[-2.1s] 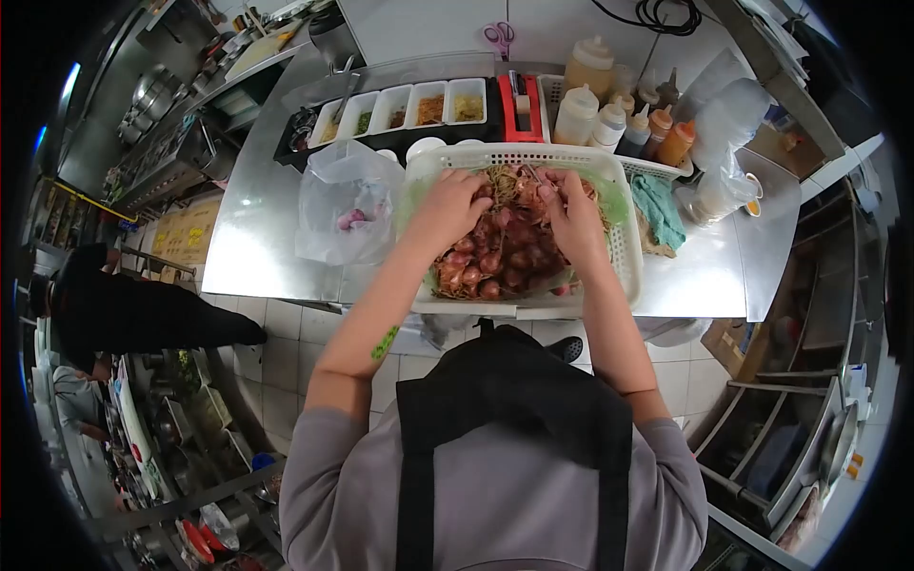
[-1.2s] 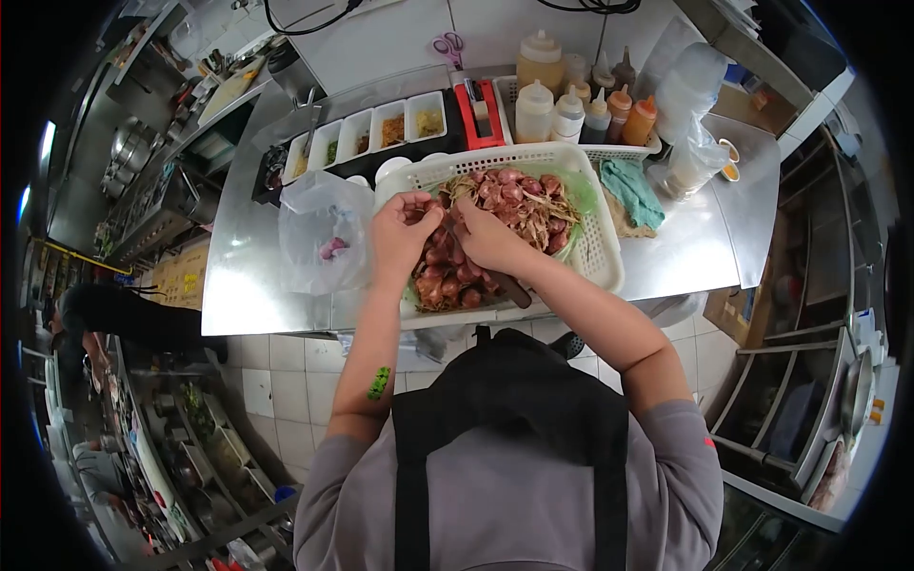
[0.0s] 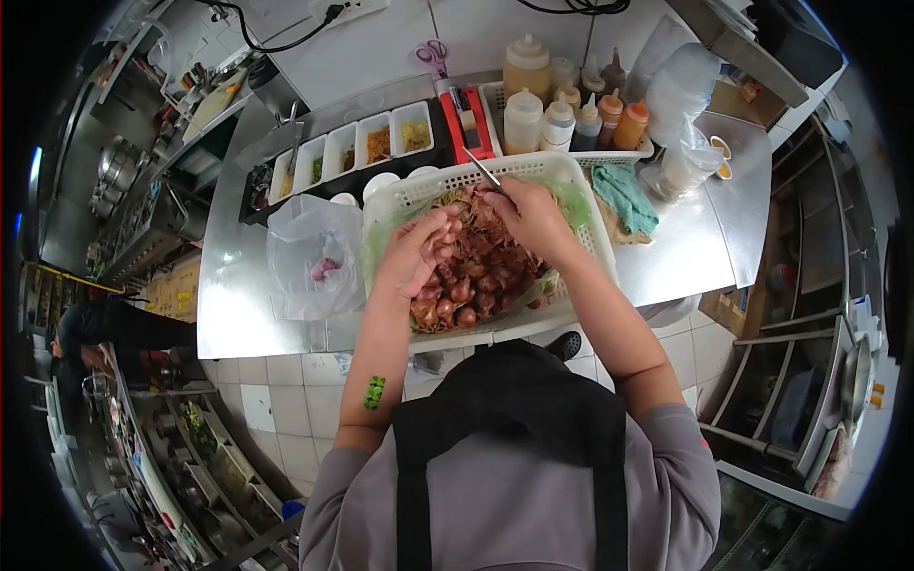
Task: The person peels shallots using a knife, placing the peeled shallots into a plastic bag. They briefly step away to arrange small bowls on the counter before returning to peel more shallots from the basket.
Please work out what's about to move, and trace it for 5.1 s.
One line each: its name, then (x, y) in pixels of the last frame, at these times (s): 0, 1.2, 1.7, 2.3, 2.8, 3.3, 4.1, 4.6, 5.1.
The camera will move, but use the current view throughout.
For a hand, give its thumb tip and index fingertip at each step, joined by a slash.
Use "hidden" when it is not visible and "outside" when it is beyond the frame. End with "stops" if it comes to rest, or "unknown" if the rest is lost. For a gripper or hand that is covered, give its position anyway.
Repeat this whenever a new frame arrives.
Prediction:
small knife with dark handle: (501, 191) (478, 227) (482, 214) (480, 208) (473, 222) stops
small purple shallot: (441, 233) (443, 225) (462, 217) (446, 210) (442, 217) (455, 221) (442, 217) stops
left hand: (440, 217)/(453, 214) (444, 220)/(448, 218) (461, 223)/(467, 211) (430, 212)/(440, 193) (439, 218)/(445, 199) (456, 229)/(454, 215) (439, 219)/(442, 202) stops
right hand: (483, 202)/(487, 198) (476, 235)/(460, 209) (474, 219)/(472, 207) (481, 212)/(486, 206) (474, 227)/(463, 192) (469, 226)/(464, 213) (474, 232)/(459, 208) (475, 230)/(461, 209) (479, 227)/(465, 199)

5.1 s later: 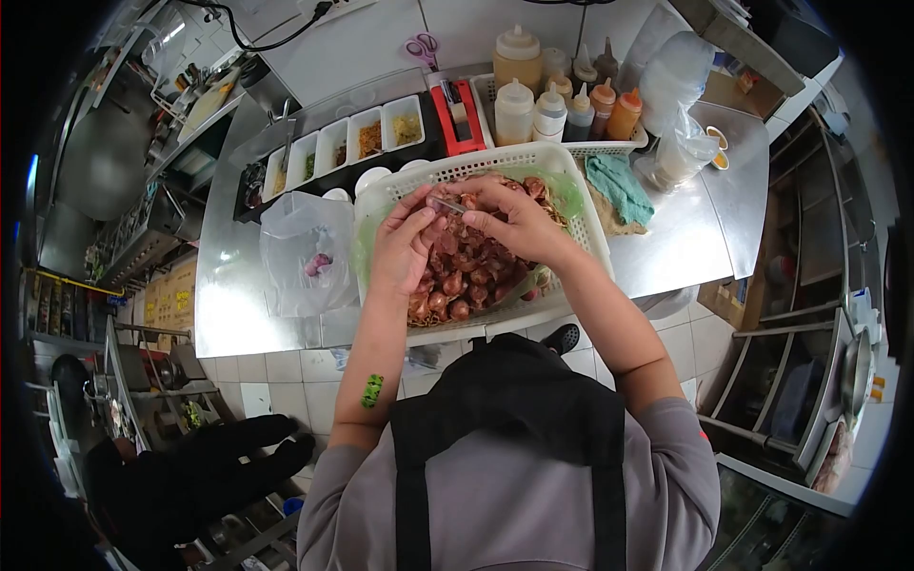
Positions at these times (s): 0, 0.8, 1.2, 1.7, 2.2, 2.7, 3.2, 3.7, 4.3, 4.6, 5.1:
small knife with dark handle: (464, 211) (469, 205) (462, 215) (467, 209) (461, 208) (455, 215) (452, 212) (459, 204) (475, 192) (457, 213) (455, 212)
right hand: (467, 218)/(453, 190) (468, 210)/(457, 190) (463, 223)/(449, 198) (466, 217)/(455, 194) (462, 219)/(449, 198) (457, 221)/(442, 193) (453, 220)/(438, 195) (462, 209)/(445, 194) (472, 198)/(460, 178) (463, 218)/(450, 186) (457, 221)/(447, 201)

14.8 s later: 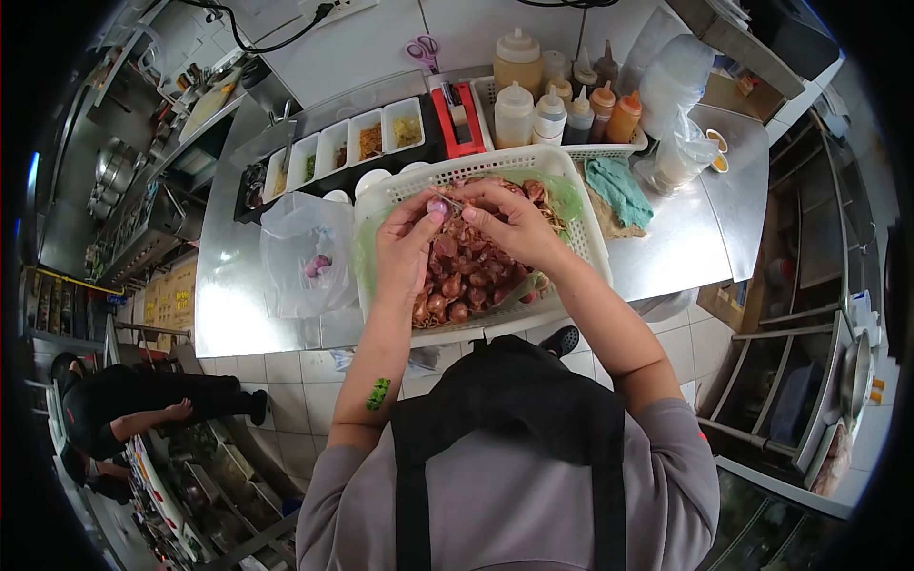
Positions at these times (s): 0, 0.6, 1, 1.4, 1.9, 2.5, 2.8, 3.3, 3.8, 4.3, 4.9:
small knife with dark handle: (466, 208) (467, 220) (466, 217) (466, 220) (467, 210) (467, 209) (469, 212) (481, 195) (457, 222) (456, 218) (456, 211)
right hand: (467, 215)/(453, 197) (468, 228)/(451, 201) (469, 227)/(451, 204) (468, 230)/(450, 205) (469, 218)/(456, 199) (468, 217)/(455, 197) (474, 220)/(458, 199) (478, 202)/(466, 183) (461, 226)/(448, 210) (460, 224)/(443, 197) (457, 219)/(444, 197)

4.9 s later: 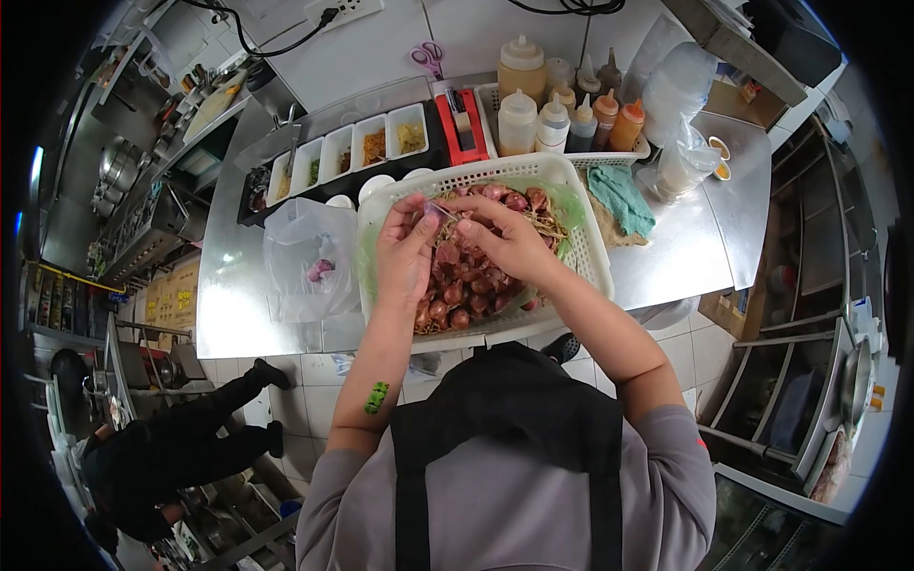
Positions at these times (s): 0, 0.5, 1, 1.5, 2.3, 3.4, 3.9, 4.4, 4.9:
small knife with dark handle: (458, 220) (473, 203) (437, 252) (447, 242) (497, 213) (478, 282) (488, 270) (469, 211) (461, 227)
small purple shallot: (431, 213) (415, 207) (402, 236) (419, 234) hidden (327, 256) stops
reddish-brown shallot: hidden hidden hidden hidden hidden (420, 261) (456, 245) (439, 211) (435, 215)
left hand: (430, 219)/(418, 197) (397, 211)/(406, 190) (390, 244)/(391, 223) (406, 245)/(408, 225) (361, 239)/(349, 225) (409, 248)/(415, 257) (466, 255)/(463, 232) (433, 211)/(434, 189) (433, 217)/(439, 197)
right hand: (460, 227)/(447, 205) (477, 209)/(465, 194) (443, 260)/(426, 230) (454, 250)/(435, 232) (491, 217)/(488, 196) (446, 254)/(433, 242) (455, 232)/(444, 220) (472, 221)/(459, 198) (466, 236)/(452, 209)

